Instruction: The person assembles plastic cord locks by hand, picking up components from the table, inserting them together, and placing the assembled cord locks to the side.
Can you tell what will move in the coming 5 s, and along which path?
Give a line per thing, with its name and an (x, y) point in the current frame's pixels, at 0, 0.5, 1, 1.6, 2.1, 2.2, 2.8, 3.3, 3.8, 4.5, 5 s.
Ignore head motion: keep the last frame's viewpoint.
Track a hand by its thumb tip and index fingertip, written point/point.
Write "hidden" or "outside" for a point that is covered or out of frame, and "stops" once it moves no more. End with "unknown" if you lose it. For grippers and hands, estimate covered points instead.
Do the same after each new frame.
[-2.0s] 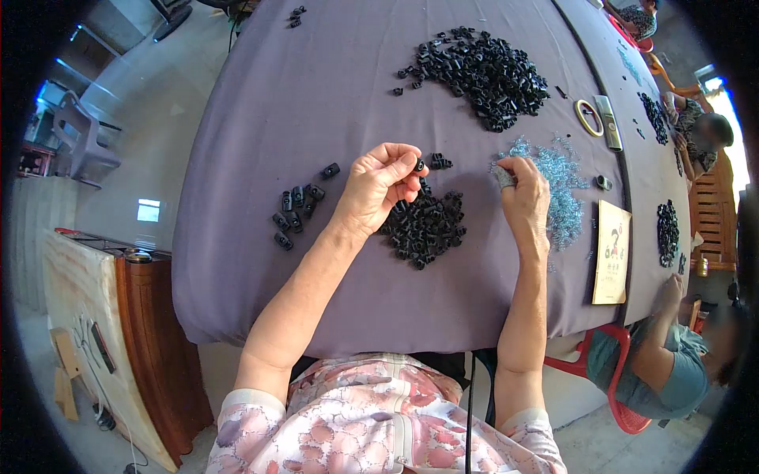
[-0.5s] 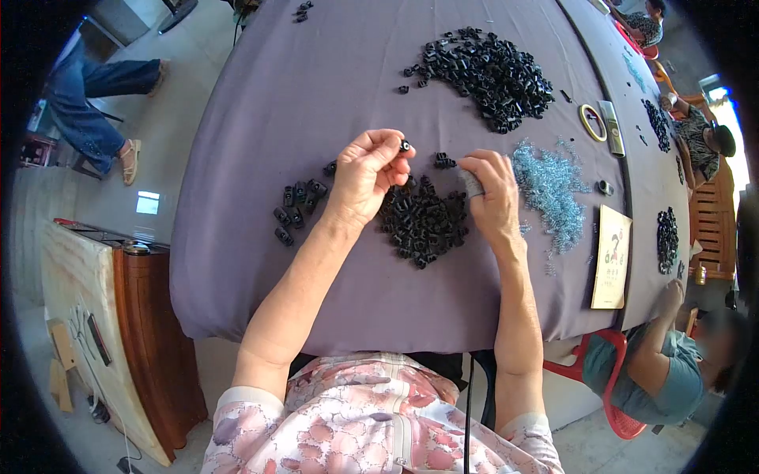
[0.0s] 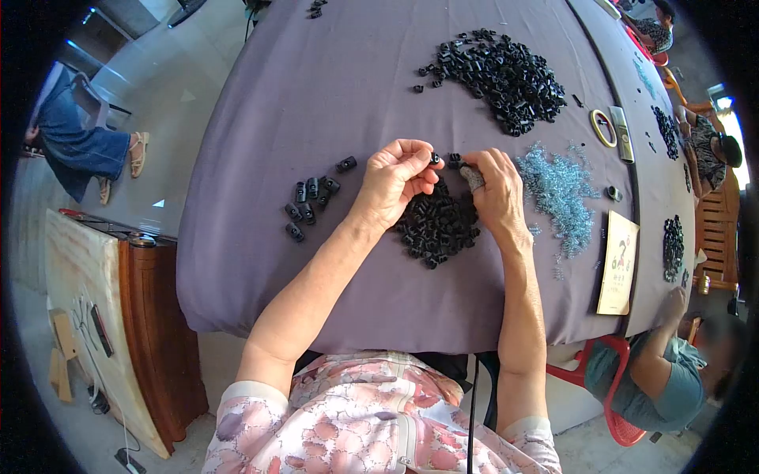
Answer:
black cord lock body: (434, 158) (446, 163) (451, 167) (458, 174) (459, 174) (459, 173) (460, 181) (463, 187) (459, 190) stops
black cord lock plunger: (464, 164) (484, 164) (472, 173) (468, 177) (465, 176) (466, 177) hidden hidden hidden hidden hidden
left hand: (426, 149)/(430, 149) (439, 158)/(446, 151) (442, 161)/(447, 161) (452, 170)/(456, 167) (452, 170)/(457, 166) (451, 168)/(457, 166) (456, 175)/(459, 176) (461, 188)/(462, 188) (462, 195)/(464, 194) (457, 170)/(460, 167) (456, 165)/(459, 170)
right hand: (482, 180)/(470, 157) (488, 181)/(482, 160) (474, 178)/(469, 163) (473, 178)/(473, 170) (468, 180)/(468, 174) (469, 180)/(469, 175) (464, 186)/(471, 183) (460, 199)/(474, 198) (458, 205)/(473, 204) (440, 204)/(446, 172) (447, 197)/(456, 175)

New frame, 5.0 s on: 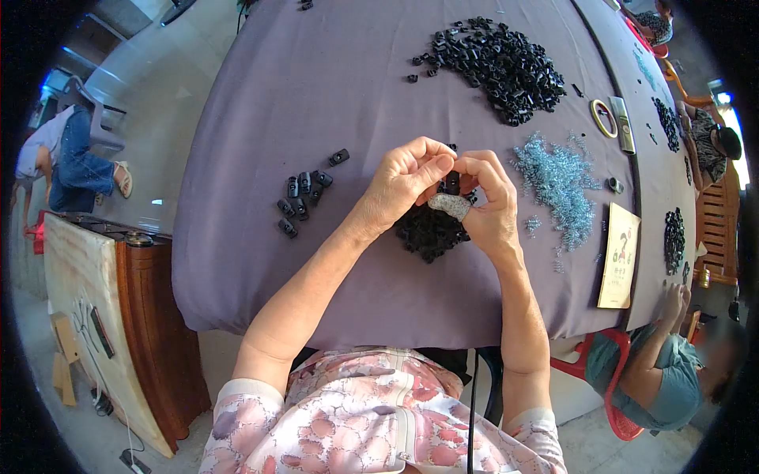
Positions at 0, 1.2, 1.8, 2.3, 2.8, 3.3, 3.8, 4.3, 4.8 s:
black cord lock body: (453, 181) hidden hidden (367, 148) (367, 148) (367, 148) (367, 148) hidden hidden
small black plastic cord lock part: (450, 150) (450, 150) (450, 150) (450, 150) (452, 150) (454, 166) hidden hidden hidden
left hand: (451, 156)/(455, 162) (388, 128)/(386, 125) (376, 139)/(378, 133) (431, 167)/(435, 155) (455, 157)/(450, 140) (447, 160)/(448, 153) (451, 169)/(450, 164) (383, 136)/(388, 128) (435, 114)/(436, 104)
right hand: (442, 190)/(452, 167) (522, 178)/(517, 161) (504, 183)/(500, 172) (492, 172)/(492, 160) (488, 166)/(492, 158) (490, 173)/(486, 156) (490, 175)/(480, 155) (487, 174)/(482, 157) (483, 168)/(484, 157)

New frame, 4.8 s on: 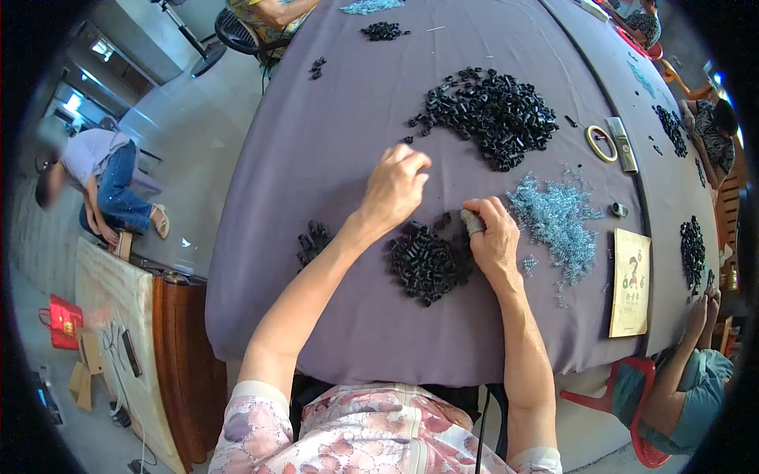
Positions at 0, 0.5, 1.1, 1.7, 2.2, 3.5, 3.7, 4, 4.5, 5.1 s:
handful of black cord lock parts: hidden hidden (462, 130) (473, 154) (462, 151) stops
left hand: (423, 173)/(424, 163) (461, 94)/(451, 81) (459, 144)/(462, 140) (478, 152)/(478, 144) (439, 158)/(442, 152) (457, 154)/(457, 144) (458, 155)/(460, 148) (476, 164)/(476, 158) (488, 174)/(493, 171) (445, 214)/(458, 202)

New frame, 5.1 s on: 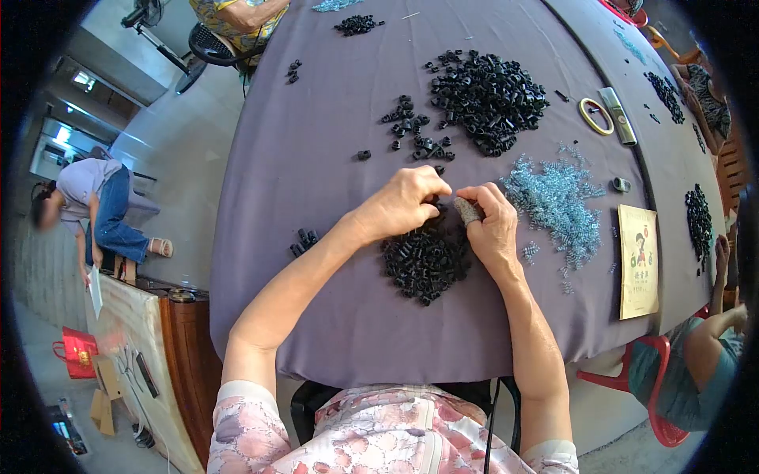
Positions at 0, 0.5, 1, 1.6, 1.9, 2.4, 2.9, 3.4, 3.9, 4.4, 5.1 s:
black cord lock body: (364, 155) (364, 155) (364, 155) (364, 155) (364, 155) (364, 155) (364, 155) (364, 155) (364, 155) (374, 151) (409, 189)
left hand: (435, 209)/(447, 194) (426, 145)/(429, 132) (431, 145)/(432, 134) (426, 175)/(422, 170) (433, 156)/(433, 147) (421, 154)/(424, 147) (497, 163)/(490, 161) (516, 141)/(516, 142) (348, 169)/(350, 165) (382, 153)/(379, 138) (405, 191)/(407, 181)

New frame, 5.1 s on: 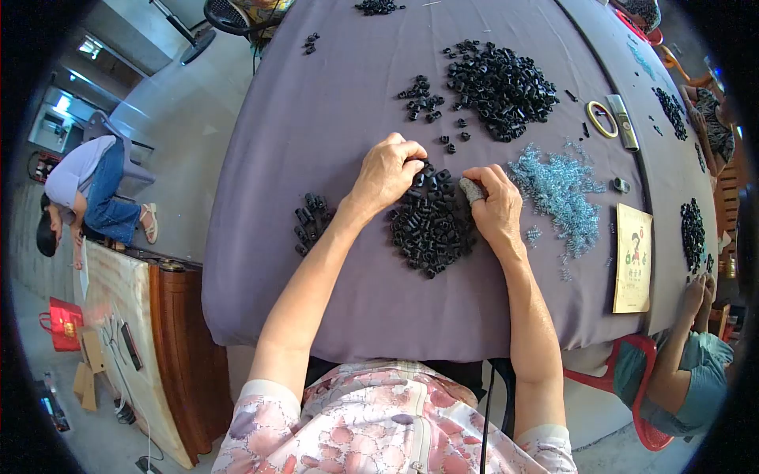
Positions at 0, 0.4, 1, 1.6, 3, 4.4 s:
black cord lock body: hidden hidden hidden hidden (436, 189) (422, 168)
left hand: (417, 164)/(420, 155) (414, 179)/(415, 168) (405, 172)/(402, 168) (402, 179)/(406, 168) (433, 196)/(438, 186) (422, 171)/(424, 164)
right hand: (474, 188)/(470, 176) (476, 188)/(471, 174) (481, 190)/(471, 173) (481, 188)/(470, 173) (462, 206)/(449, 186) (476, 215)/(450, 193)

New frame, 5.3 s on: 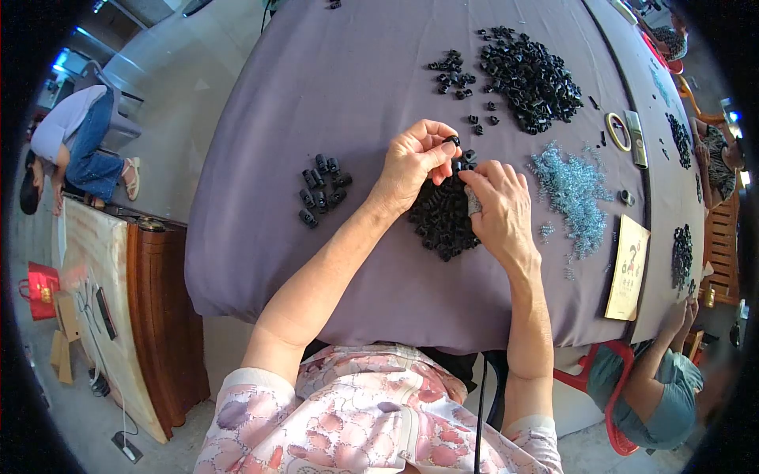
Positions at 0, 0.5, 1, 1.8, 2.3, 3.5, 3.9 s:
right hand: (480, 202)/(466, 177) (480, 198)/(469, 174) (493, 184)/(488, 164) (499, 180)/(490, 161) (511, 197)/(500, 179) (515, 187)/(508, 169) (520, 191)/(511, 174)

